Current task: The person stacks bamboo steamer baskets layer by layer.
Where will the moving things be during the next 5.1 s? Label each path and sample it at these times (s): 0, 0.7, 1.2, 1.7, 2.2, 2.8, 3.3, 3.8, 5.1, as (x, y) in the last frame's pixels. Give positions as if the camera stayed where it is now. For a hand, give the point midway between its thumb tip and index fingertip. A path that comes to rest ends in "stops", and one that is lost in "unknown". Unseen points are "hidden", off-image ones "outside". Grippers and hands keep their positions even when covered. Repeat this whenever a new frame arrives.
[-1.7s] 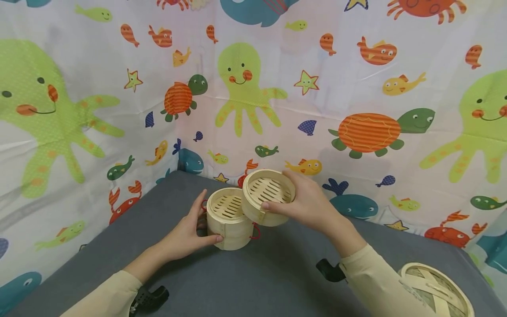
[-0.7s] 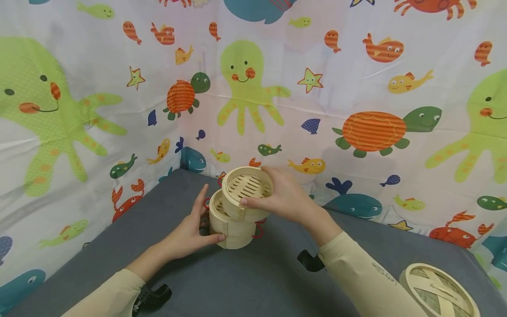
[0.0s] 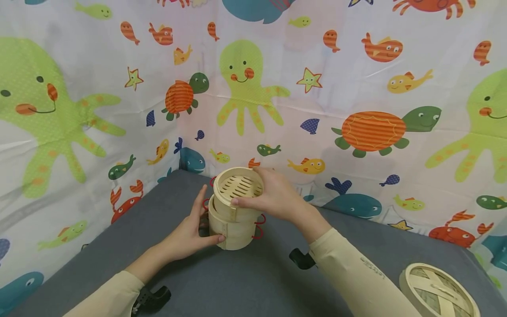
right hand: (243, 186) (238, 185) (236, 185) (236, 184) (237, 184) (237, 185) (240, 188) (248, 188) (275, 197)

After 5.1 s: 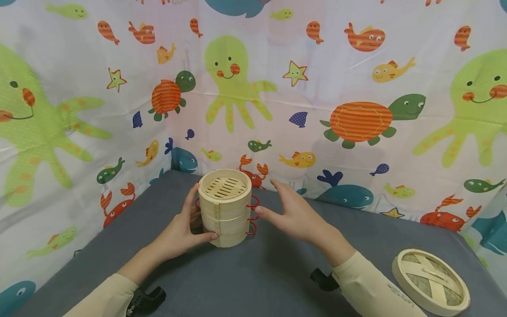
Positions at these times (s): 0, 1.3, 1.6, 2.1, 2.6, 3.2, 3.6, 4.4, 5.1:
right hand: (265, 192) (297, 200) (302, 202) (311, 205) (319, 208) (328, 213) (335, 217) (357, 227) (377, 236)

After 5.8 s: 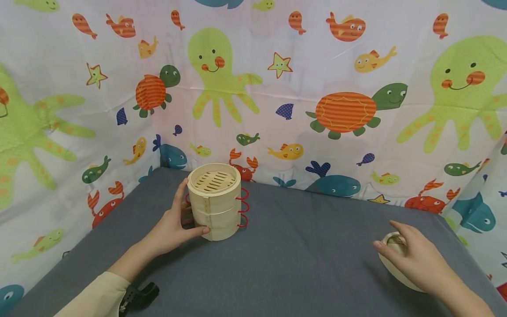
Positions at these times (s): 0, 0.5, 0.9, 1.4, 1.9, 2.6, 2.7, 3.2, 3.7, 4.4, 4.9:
woven bamboo steamer lid: (413, 261) (413, 261) (413, 261) (413, 261) (413, 261) (412, 260) (412, 260) (409, 256) (404, 252) (401, 240) (390, 232)
right hand: (382, 229) (394, 235) (401, 242) (411, 252) (410, 257) (410, 261) (410, 262) (407, 256) (402, 247) (399, 238) (389, 231)

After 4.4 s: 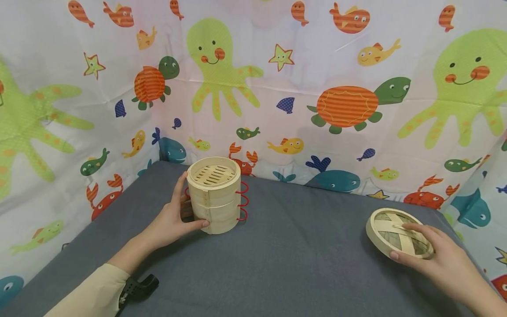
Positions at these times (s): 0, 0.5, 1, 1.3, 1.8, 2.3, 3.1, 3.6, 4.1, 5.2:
woven bamboo steamer lid: (400, 236) (390, 228) (372, 216) (359, 211) (349, 206) (335, 198) (318, 189) (306, 186) (293, 184) (266, 174)
right hand: (398, 234) (388, 227) (370, 216) (357, 213) (347, 208) (333, 201) (317, 195) (306, 193) (294, 191) (265, 181)

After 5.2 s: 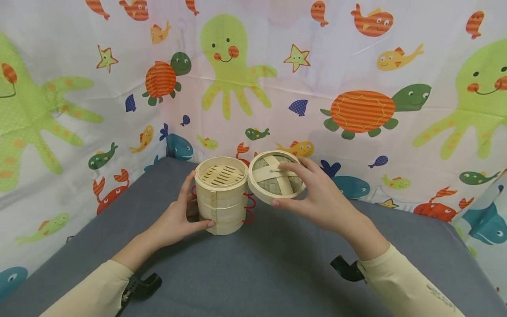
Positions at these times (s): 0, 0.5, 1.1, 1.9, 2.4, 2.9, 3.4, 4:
woven bamboo steamer lid: (277, 177) (267, 174) (252, 172) (237, 170) (227, 170) (221, 170) stops
right hand: (276, 184) (267, 181) (253, 178) (238, 175) (228, 173) (222, 172) stops

